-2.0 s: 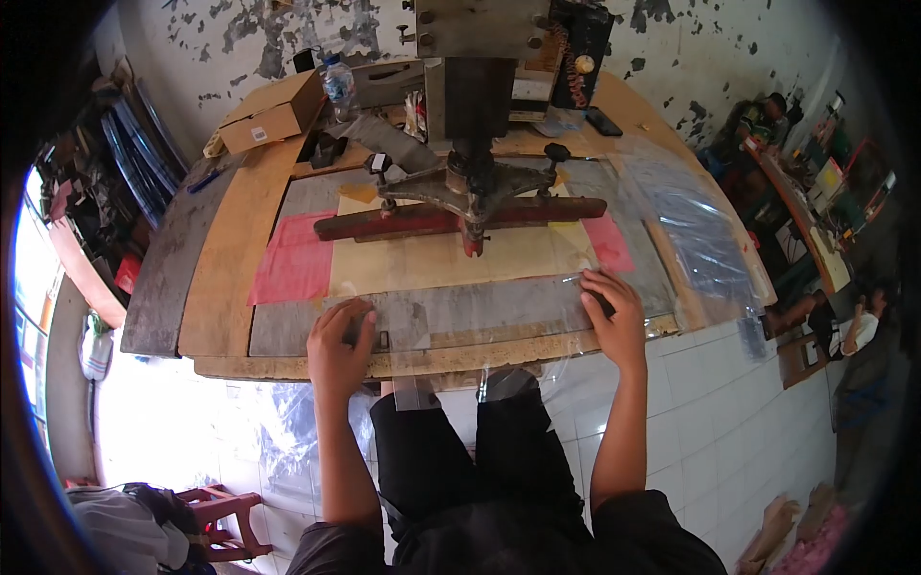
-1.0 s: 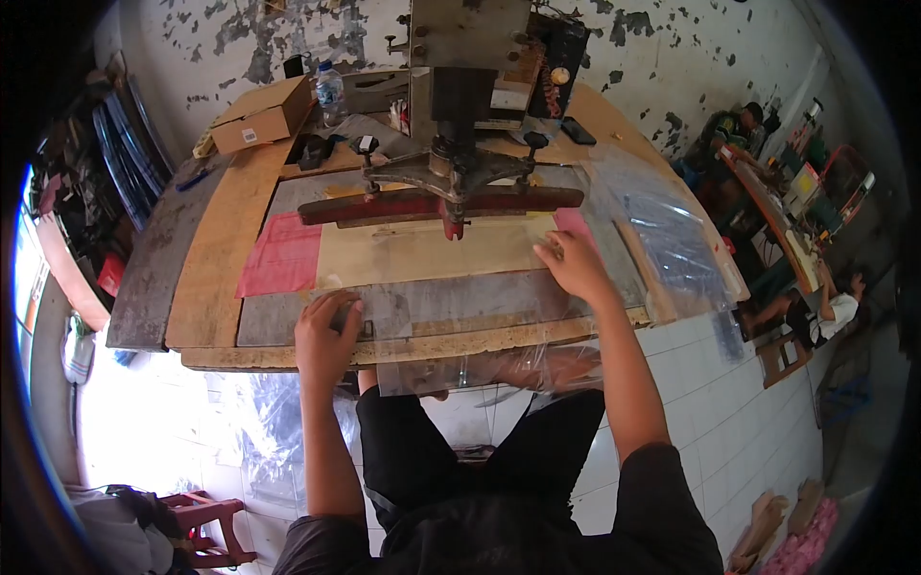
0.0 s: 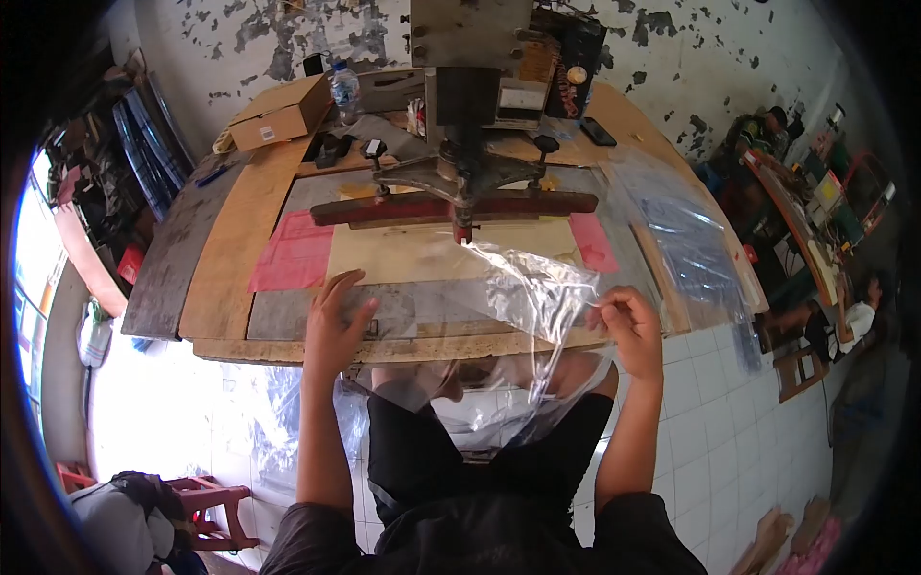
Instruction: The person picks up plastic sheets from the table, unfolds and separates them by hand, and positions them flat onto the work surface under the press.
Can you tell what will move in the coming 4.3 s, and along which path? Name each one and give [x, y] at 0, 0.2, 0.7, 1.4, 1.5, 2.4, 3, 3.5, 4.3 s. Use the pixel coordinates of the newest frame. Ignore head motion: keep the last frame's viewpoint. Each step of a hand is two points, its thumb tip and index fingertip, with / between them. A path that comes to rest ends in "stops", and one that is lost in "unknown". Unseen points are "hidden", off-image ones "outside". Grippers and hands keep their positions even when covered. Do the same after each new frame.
clear plastic sheet: [489, 333] [514, 354] [466, 366] [461, 358] [460, 359] [439, 358] [441, 356] [453, 349] [454, 349]
left hand: [371, 301]/[359, 278] [400, 295]/[382, 262] [360, 280]/[359, 280] [355, 280]/[357, 277] [355, 280]/[357, 278] [346, 278]/[339, 264] [347, 278]/[343, 260] [360, 284]/[344, 258] [359, 288]/[341, 256]
right hand: [605, 304]/[599, 306] [637, 322]/[629, 313] [570, 279]/[565, 271] [562, 278]/[555, 291] [562, 278]/[555, 291] [556, 274]/[552, 289] [557, 275]/[553, 288] [558, 278]/[552, 288] [545, 288]/[550, 288]

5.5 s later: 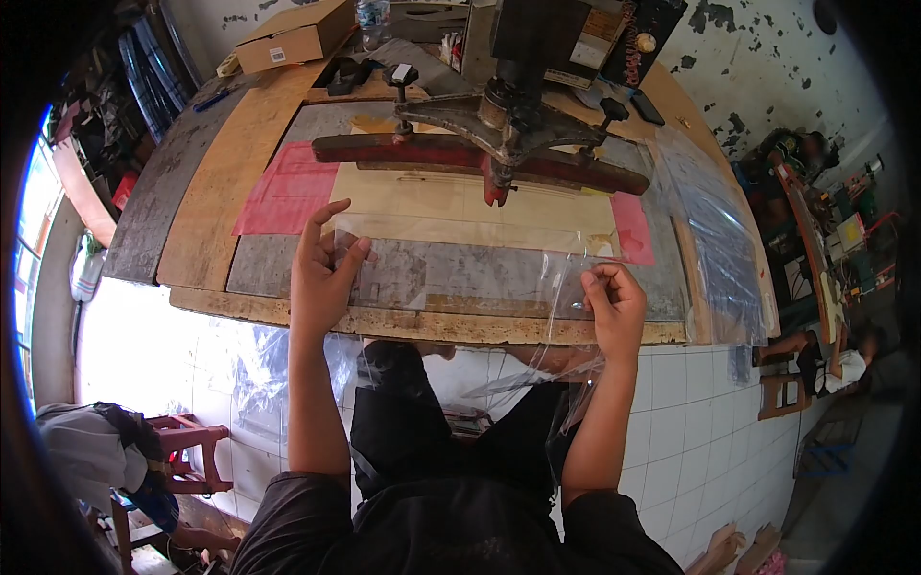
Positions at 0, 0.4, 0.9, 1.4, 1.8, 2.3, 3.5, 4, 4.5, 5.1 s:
clear plastic sheet: [466, 333] [466, 333] [467, 331] [455, 353] [431, 358] [388, 385] [411, 381] [481, 478] [475, 468] [473, 445]
left hand: [366, 241]/[347, 205] [366, 241]/[347, 204] [359, 230]/[333, 193] [526, 426]/[526, 391] [512, 423]/[509, 421] [388, 395]/[377, 390] [340, 398]/[304, 402] [465, 464]/[451, 465] [462, 452]/[455, 456] [465, 418]/[456, 415]
right hand: [585, 274]/[588, 277] [585, 274]/[587, 277] [585, 273]/[587, 277] [577, 356]/[586, 357] [547, 384]/[557, 365] [495, 412]/[488, 375] [524, 425]/[523, 419] [491, 506]/[480, 408] [494, 473]/[482, 429] [465, 444]/[470, 398]

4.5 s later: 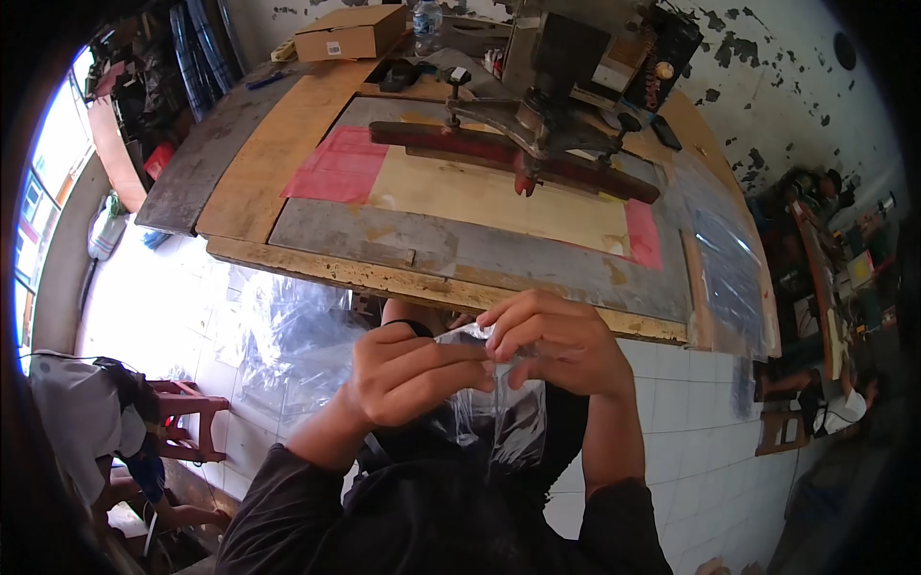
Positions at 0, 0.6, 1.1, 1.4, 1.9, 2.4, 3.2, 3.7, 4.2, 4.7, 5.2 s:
clear plastic sheet: [492, 391] [492, 370] [498, 364] [500, 363] [506, 363] [505, 338] [494, 331] [489, 327] [490, 326] [488, 320] [498, 315]
left hand: [481, 378]/[478, 369] [486, 351]/[482, 335] [473, 332]/[465, 313] [477, 338]/[465, 332] [492, 336]/[460, 328] [430, 296]/[414, 290] [420, 246]/[419, 217] [414, 242]/[417, 210] [409, 233]/[411, 207] [408, 234]/[413, 214] [410, 237]/[413, 218]
right hand: [509, 399]/[502, 357] [485, 369]/[495, 322] [513, 324]/[521, 304] [523, 307]/[530, 295] [539, 301]/[541, 292] [638, 253]/[631, 251] [610, 260]/[603, 262] [607, 264]/[605, 266] [607, 271]/[613, 260] stops

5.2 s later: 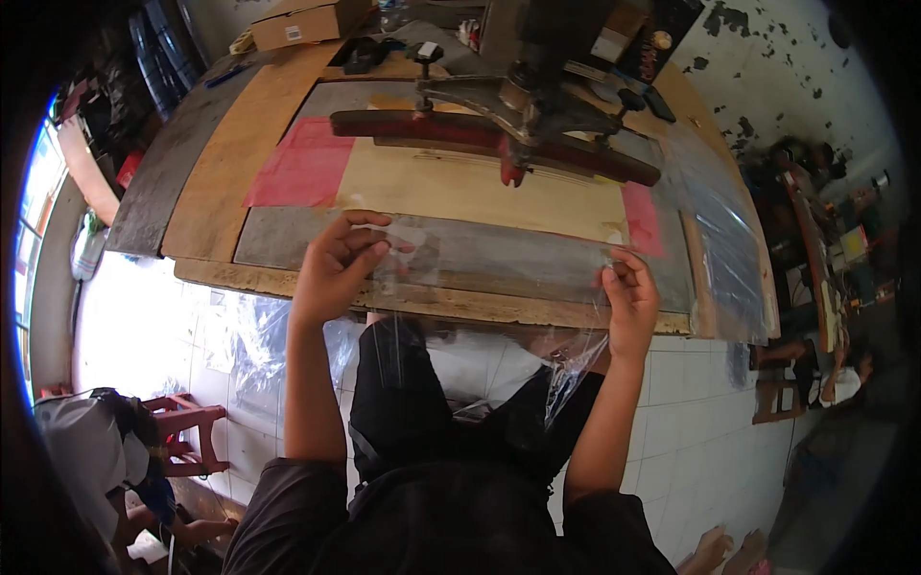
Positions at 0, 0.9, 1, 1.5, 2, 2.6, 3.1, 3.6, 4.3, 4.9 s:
clear plastic sheet: [489, 328] [493, 320] [499, 321] [500, 319] [491, 313] [472, 309] [478, 309] [489, 312] stops
right hand: [606, 271]/[611, 252] [613, 305]/[618, 296] [618, 297]/[619, 292] [628, 270]/[621, 267] [622, 271]/[617, 258] [604, 263]/[606, 257] [602, 262]/[608, 248] [605, 274]/[608, 274] [600, 296]/[604, 272] [602, 302]/[608, 294]

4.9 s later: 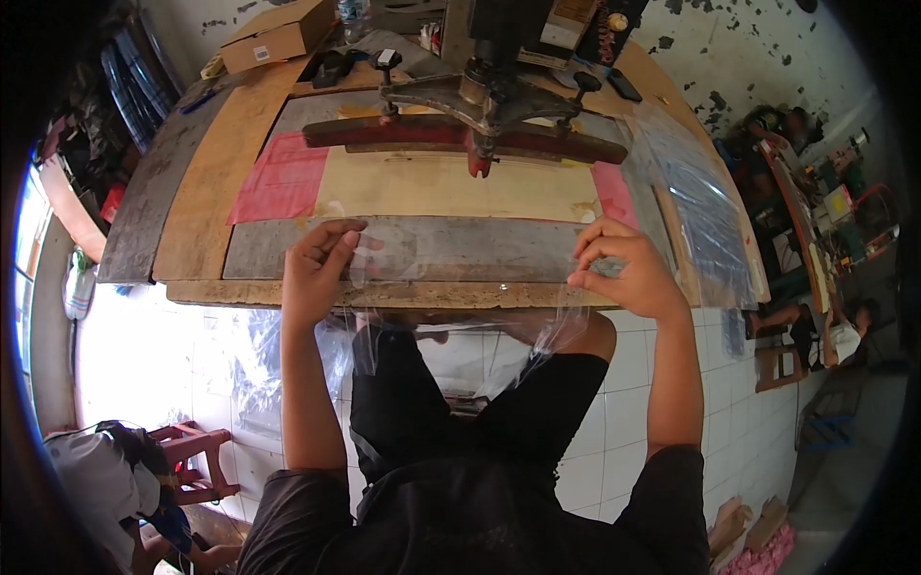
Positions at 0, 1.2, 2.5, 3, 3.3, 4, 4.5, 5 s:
clear plastic sheet: [463, 302] [474, 297] [471, 302] [471, 311] [466, 326] [482, 300] [478, 272] [478, 251]
left hand: [355, 233]/[365, 228] [351, 235]/[359, 227] [353, 234]/[363, 228] [351, 250]/[361, 245] [342, 293]/[347, 285] [366, 226]/[365, 211] [379, 176]/[386, 167] [384, 185]/[387, 171]
right hand: [578, 278]/[582, 269] [601, 240]/[595, 220] [586, 244]/[586, 246] [579, 272]/[579, 269] [572, 297]/[576, 290] [589, 227]/[588, 228] [553, 183]/[556, 179] [561, 186]/[558, 181]

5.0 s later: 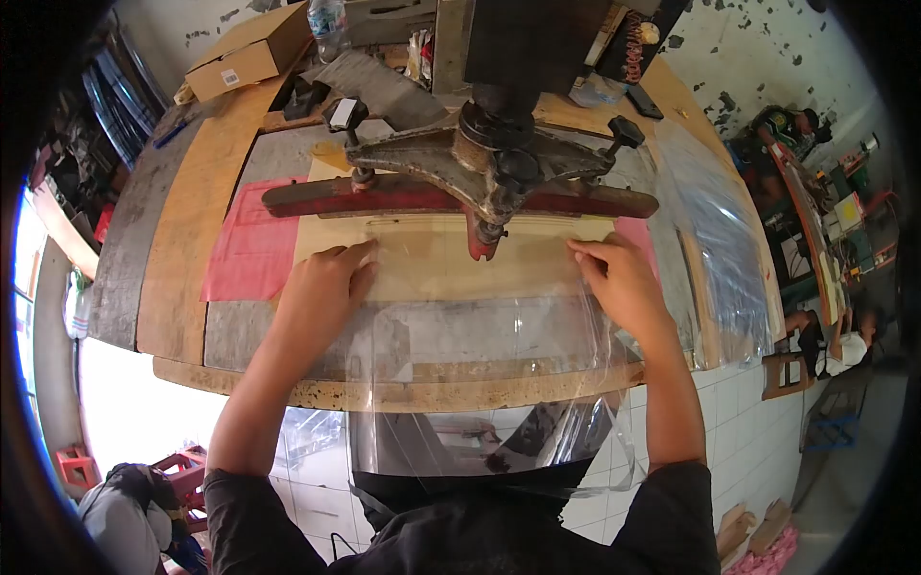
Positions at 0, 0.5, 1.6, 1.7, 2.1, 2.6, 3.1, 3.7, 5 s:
clear plastic sheet: [482, 345] [469, 341] [459, 340] [459, 341] [460, 342] [472, 332] [485, 331] [492, 334] [475, 331]
left hand: [366, 267]/[369, 245] [364, 270]/[354, 243] [358, 264]/[348, 243] [356, 264]/[346, 246] [354, 262]/[350, 249] [367, 254]/[365, 239] stops
right hand: [581, 255]/[576, 245] [578, 256]/[572, 240] [577, 255]/[571, 241] [577, 256]/[570, 240] [578, 256]/[571, 241] [589, 248]/[583, 235] stops

